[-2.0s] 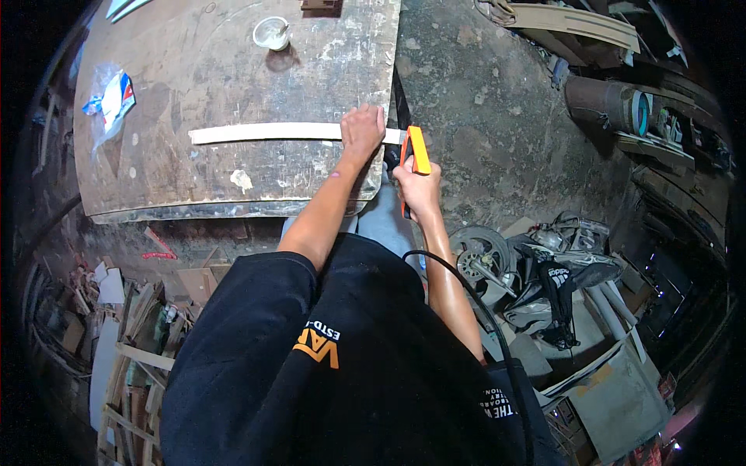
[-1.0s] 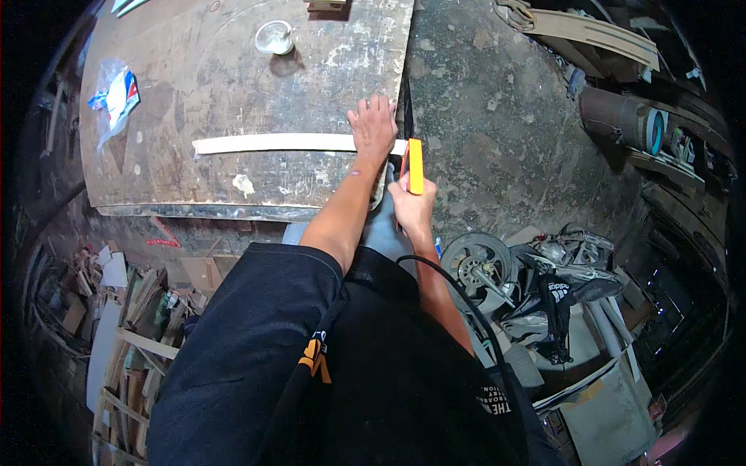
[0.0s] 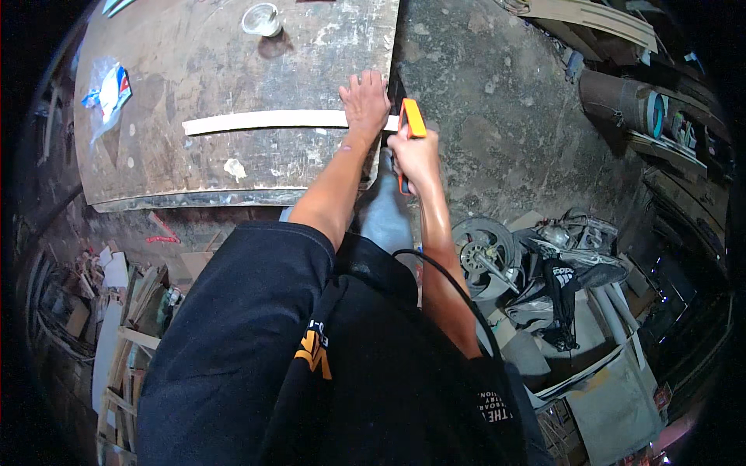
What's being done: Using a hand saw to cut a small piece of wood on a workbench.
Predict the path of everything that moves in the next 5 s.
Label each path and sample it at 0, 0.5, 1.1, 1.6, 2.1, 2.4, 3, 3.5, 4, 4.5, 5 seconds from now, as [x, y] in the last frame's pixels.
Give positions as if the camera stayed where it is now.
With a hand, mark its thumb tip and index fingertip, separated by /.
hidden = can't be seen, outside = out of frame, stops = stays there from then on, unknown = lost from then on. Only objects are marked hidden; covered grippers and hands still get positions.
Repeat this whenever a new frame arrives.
hand saw with orange handle: [406, 112] [407, 120] [406, 118] [404, 100] [409, 125] [407, 124] [404, 108] [410, 106] [408, 124] [443, 113] [448, 124]
left hand: [385, 83]/[377, 81] [382, 83]/[373, 81] [384, 86]/[376, 84] [385, 85]/[377, 83] [382, 84]/[374, 81] [381, 85]/[374, 82] [380, 87]/[374, 82] [383, 86]/[377, 81] [381, 93]/[376, 81] [384, 85]/[377, 82] [397, 107]/[388, 103]
right hand: [395, 147]/[404, 153] [397, 148]/[406, 150] [395, 151]/[404, 152] [392, 138]/[402, 145] [394, 163]/[404, 167] [391, 160]/[403, 166] [394, 130]/[403, 133] [397, 134]/[403, 136] [400, 147]/[406, 151] [444, 135]/[463, 142] [428, 141]/[431, 143]

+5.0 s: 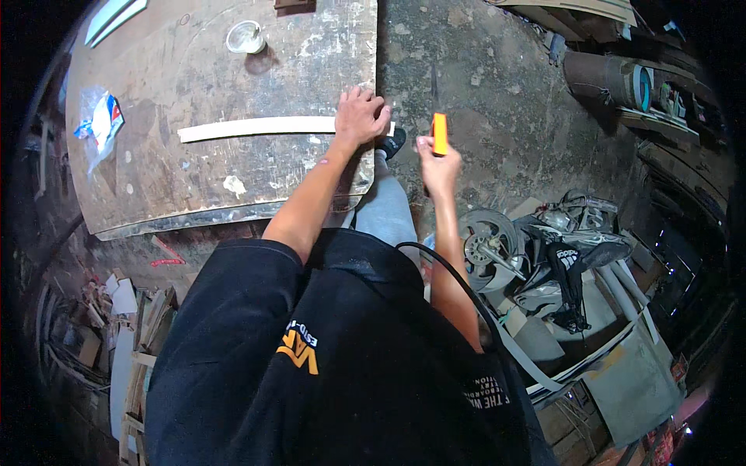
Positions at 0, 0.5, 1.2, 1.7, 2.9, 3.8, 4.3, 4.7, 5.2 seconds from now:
hand saw with orange handle: [438, 121] [399, 124] [400, 120] [419, 121] [480, 113] [486, 18] outside outside outside
long pale wood strip: [281, 125] [281, 129] [281, 133] [260, 128] [223, 150] stops
small wood piece: hidden [388, 134] [394, 140] [409, 139] [464, 151] [456, 49] [405, 9] outside outside
left hand: [387, 109]/[378, 106] [382, 126]/[374, 121] [385, 131]/[376, 127] [363, 116]/[348, 116] [458, 143]/[458, 145] [449, 42]/[452, 45] [390, 6]/[393, 6] outside outside
right hand: [420, 139]/[424, 141] [391, 133]/[390, 133] [392, 137]/[392, 138] [416, 133]/[406, 136] [461, 163]/[469, 152] [480, 57]/[483, 65] [422, 0]/outside outside outside

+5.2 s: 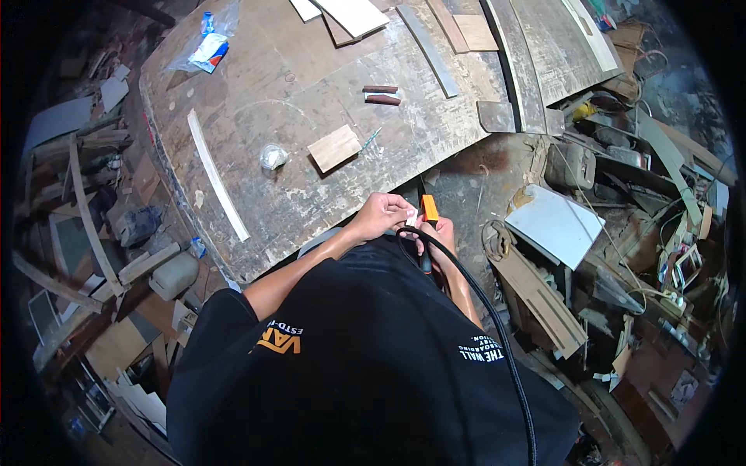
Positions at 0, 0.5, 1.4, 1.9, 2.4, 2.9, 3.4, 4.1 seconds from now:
hand saw with orange handle: [427, 203] [432, 185] [424, 153] [317, 78] [304, 72] stops
small wood piece: [411, 218] [371, 200] [297, 211] [312, 213] [326, 203] [333, 197] [349, 208] [337, 211]
curled piece of sandpaper: [381, 94] [381, 94] [381, 94] [382, 88] [382, 82] [393, 114] [349, 198] [340, 203]
left hand: [411, 213]/[414, 215] [367, 195]/[369, 198] [288, 212]/[297, 209] [306, 214]/[307, 208] [324, 208]/[323, 201] [332, 199]/[330, 197] [348, 211]/[349, 206] [335, 212]/[335, 207]
right hand: [416, 224]/[414, 228] [421, 188]/[420, 200] [392, 182]/[401, 180] [370, 109]/[365, 103] [373, 84]/[380, 69] [391, 123]/[394, 121] [374, 208]/[357, 203] [367, 217]/[349, 203]

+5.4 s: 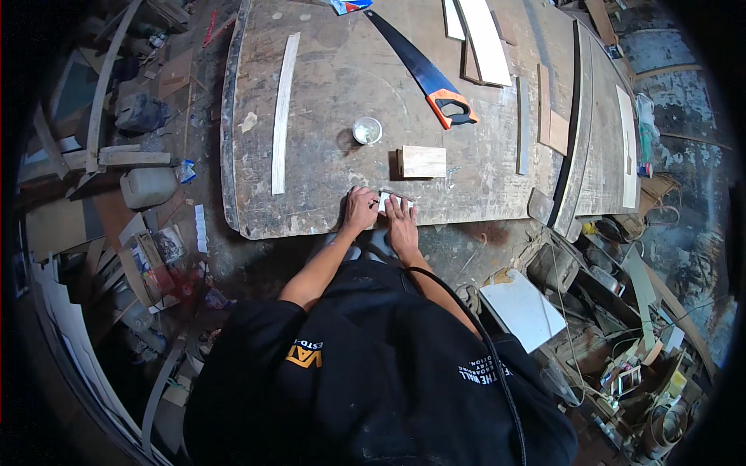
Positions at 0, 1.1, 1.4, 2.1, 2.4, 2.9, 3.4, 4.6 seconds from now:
small wood piece: [378, 203] [383, 211] [387, 198] [395, 183] [398, 182] stops
curled piece of sandpaper: [390, 203] [407, 208] [406, 194] [415, 181] [429, 172] [410, 180] [428, 162] [418, 165]
left hand: [376, 204]/[375, 200] [379, 216]/[379, 211] [382, 205]/[384, 200] [386, 185]/[390, 184] [387, 182]/[392, 183] [396, 184]/[395, 174] [393, 183]/[394, 171] [387, 183]/[394, 175]
right hand: [389, 219]/[388, 200] [411, 232]/[406, 211] [409, 218]/[398, 198] [421, 207]/[411, 178] [436, 202]/[424, 172] [429, 206]/[418, 172] [446, 194]/[432, 165] [440, 192]/[423, 157]

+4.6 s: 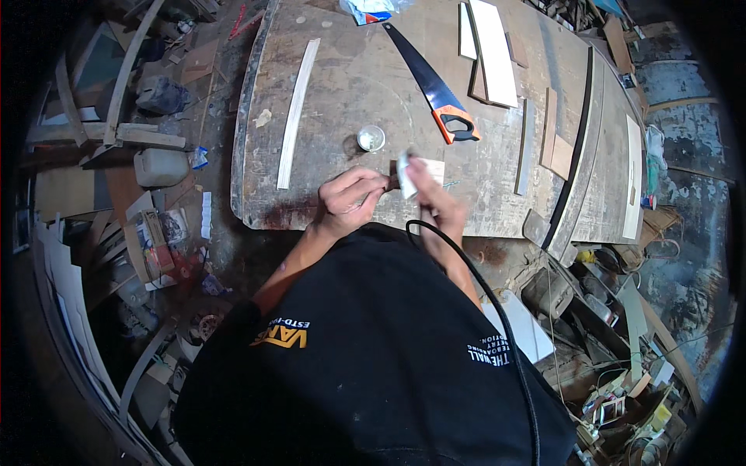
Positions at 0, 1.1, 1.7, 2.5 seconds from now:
small wood piece: [387, 183] [393, 207] [391, 216] [373, 193]
curled piece of sandpaper: [407, 174] [402, 194] [403, 201] [511, 197]
left hand: [379, 188]/[385, 180] [374, 204]/[392, 200] [382, 214]/[390, 207] [373, 195]/[374, 190]
right hand: [428, 201]/[413, 167] [431, 223]/[408, 197] [428, 226]/[408, 202] [431, 187]/[457, 166]

